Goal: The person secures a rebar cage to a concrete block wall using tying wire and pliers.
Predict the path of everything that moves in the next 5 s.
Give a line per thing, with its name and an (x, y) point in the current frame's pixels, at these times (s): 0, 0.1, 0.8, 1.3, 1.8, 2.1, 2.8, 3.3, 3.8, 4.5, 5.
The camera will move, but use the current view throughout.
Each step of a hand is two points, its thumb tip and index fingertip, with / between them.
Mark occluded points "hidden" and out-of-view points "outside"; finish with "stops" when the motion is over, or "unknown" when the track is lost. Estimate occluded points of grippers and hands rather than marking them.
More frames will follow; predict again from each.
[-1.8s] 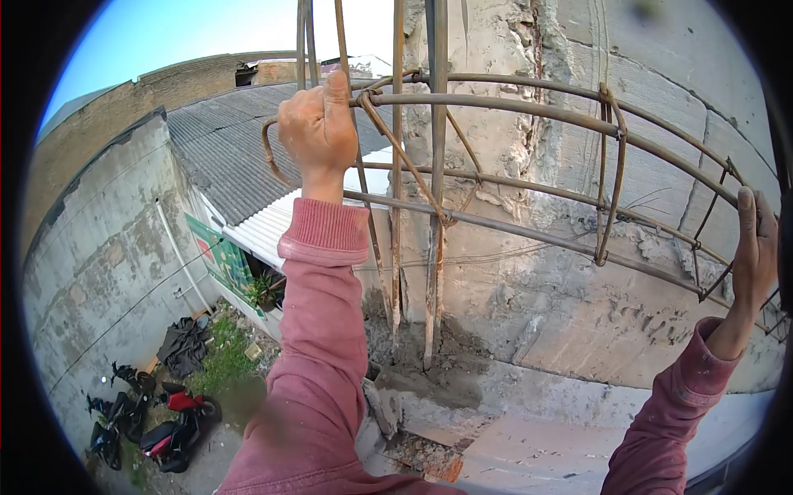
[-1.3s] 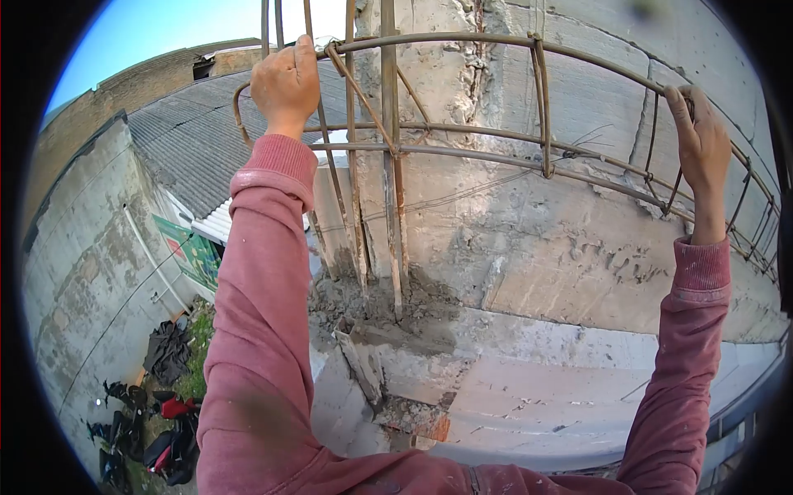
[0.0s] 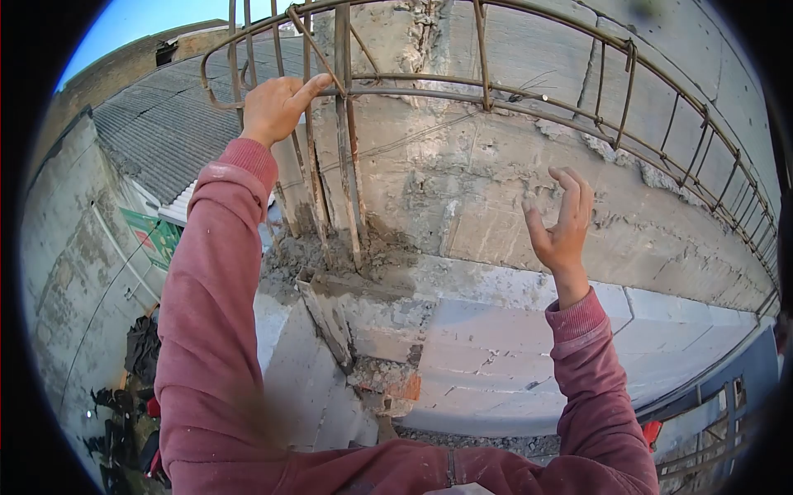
long rebar cage: (545, 64) (538, 62) (550, 68) (550, 68) (544, 71) (542, 70) (554, 71) (558, 18) (563, 46) (614, 66) (705, 172)
left hand: (328, 79)/(294, 112) (323, 75)/(294, 110) (322, 73)/(291, 113) (322, 78)/(293, 113) (323, 80)/(293, 111) (322, 83)/(291, 109) (319, 82)/(299, 82) outside outside outside outside
right hand: (540, 194)/(566, 163) (520, 172)/(545, 139) (524, 117)/(549, 83) (518, 117)/(535, 86) (515, 124)/(536, 96) (513, 129)/(534, 98) (652, 160)/(668, 142) (664, 92)/(661, 94) (631, 126)/(637, 112) (529, 98)/(545, 108) (508, 124)/(505, 107)

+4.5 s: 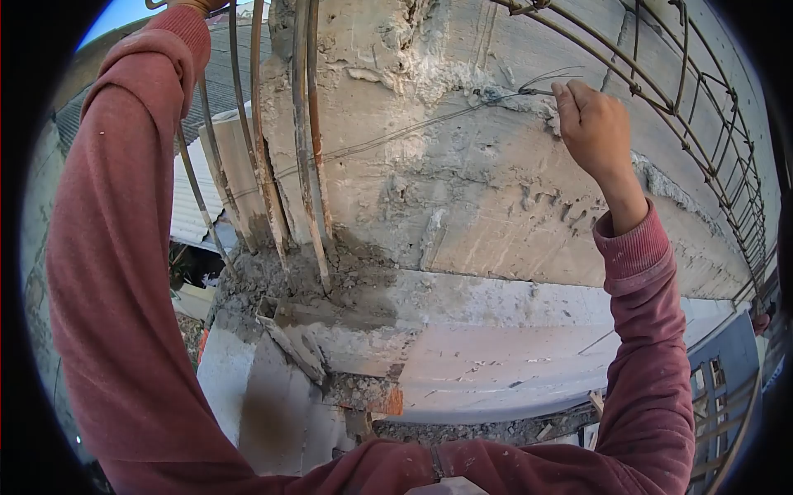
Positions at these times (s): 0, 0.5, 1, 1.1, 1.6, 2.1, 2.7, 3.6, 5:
long rebar cage: (663, 74) (721, 204) hidden hidden hidden hidden (708, 95) stops
steel pincer pliers: hidden hidden hidden hidden hidden hidden hidden (562, 256) (569, 134)
right hand: (552, 93)/(566, 107) (525, 123)/(523, 102) (481, 468)/(482, 456) (478, 491)/(479, 482) outside (490, 393)/(487, 385) (373, 329)/(382, 300) (605, 333)/(606, 314) (607, 188)/(608, 166)

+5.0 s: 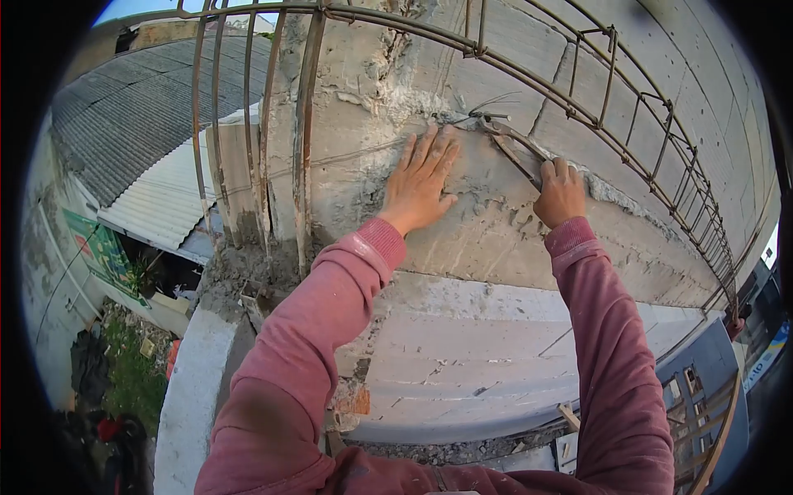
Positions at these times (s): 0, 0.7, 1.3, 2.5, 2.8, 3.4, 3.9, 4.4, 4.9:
steel pincer pliers: (518, 151) (603, 312) (498, 170) (467, 158) (373, 200) (552, 225) (394, 175) (548, 202) (417, 188)
left hand: (458, 194)/(463, 148) (491, 135)/(489, 102) (412, 171)/(406, 83) (416, 168)/(392, 82) (417, 169)/(383, 81) unknown
right hand: (547, 193)/(547, 173) (654, 360)/(648, 335) (486, 211)/(493, 201) (477, 214)/(488, 203) (447, 250)/(452, 237) (505, 236)/(519, 241) (444, 252)/(448, 234) (509, 239)/(523, 240) (451, 273)/(455, 256)

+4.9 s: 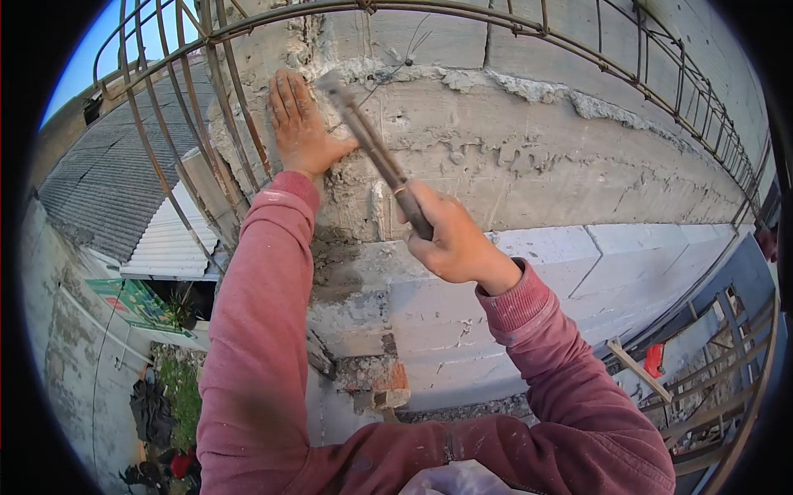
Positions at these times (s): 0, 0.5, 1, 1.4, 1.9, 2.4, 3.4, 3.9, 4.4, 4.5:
steel pincer pliers: (378, 155) (492, 153) (492, 69) (471, 66) (442, 49) (492, 142) (482, 390) (511, 410) (499, 410) (493, 411)
thin tying wire: (378, 85) (378, 85) (378, 85) (360, 104) (354, 101) (352, 159) (312, 104) (424, 264) (421, 254) (410, 228)
left hand: (368, 137)/(292, 72) (368, 137)/(292, 72) (365, 137)/(290, 72) (356, 137)/(286, 77) (358, 138)/(288, 76) (349, 134)/(290, 81) (337, 155)/(329, 146) (180, 218)/(176, 209) (201, 235)/(196, 230) (190, 243)/(189, 241)
right hand: (418, 237)/(415, 218) (533, 203)/(521, 180) (569, 94)/(532, 57) (546, 89)/(516, 43) (528, 38)/(484, 15) (566, 104)/(530, 59) (508, 433)/(484, 414) (520, 440)/(509, 423) (500, 420)/(494, 401) (497, 418)/(492, 399)

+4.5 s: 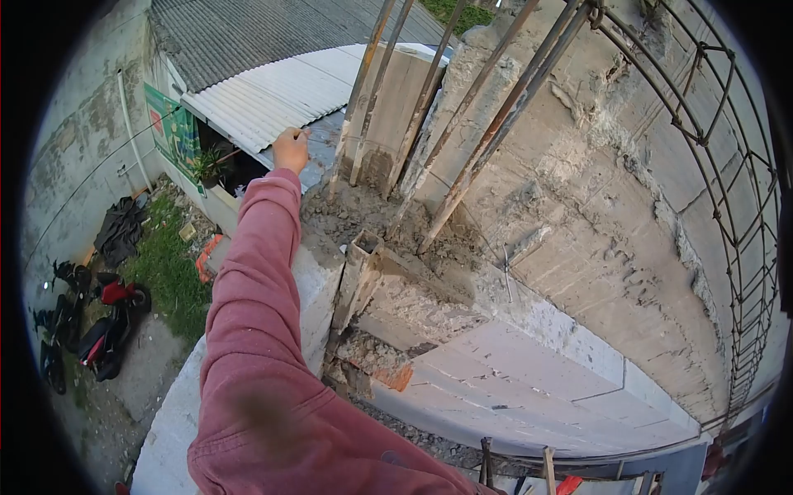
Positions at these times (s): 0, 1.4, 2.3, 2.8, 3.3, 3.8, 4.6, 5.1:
long rebar cage: (706, 111) (706, 111) (706, 111) (710, 168) (661, 216) (653, 228) stops
steel pincer pliers: (486, 463) (462, 447) (462, 445) (485, 464) hidden hidden (576, 417) (741, 222)
thin tying wire: (502, 262) (474, 238) hidden hidden hidden hidden hidden hidden
left hand: (305, 126)/(304, 123) (350, 164)/(343, 144) unknown
right hand: (488, 471)/(488, 452) (474, 457)/(475, 438) (472, 453)/(473, 435) (479, 460)/(480, 444) (484, 465)/(485, 450) (487, 473)/(488, 459) (571, 460)/(586, 445) (744, 289)/(751, 266)

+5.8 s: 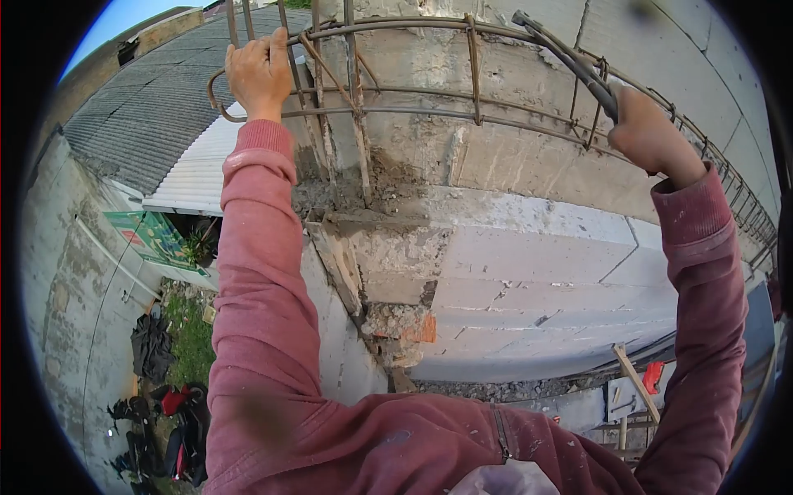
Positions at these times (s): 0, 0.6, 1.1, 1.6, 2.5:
long rebar cage: (533, 84) (665, 144) (667, 148) (658, 160) (658, 160)
steel pincer pliers: (572, 62) (536, 415) (519, 482) (568, 467) (631, 438)
left hand: (286, 33)/(277, 41) (361, 7)/outside (660, 120)/(632, 77) (645, 108)/(627, 84) (704, 156)/(708, 136)
right hand: (606, 123)/(614, 106) (531, 430)/(534, 433) (500, 493)/outside outside (626, 445)/(624, 450)

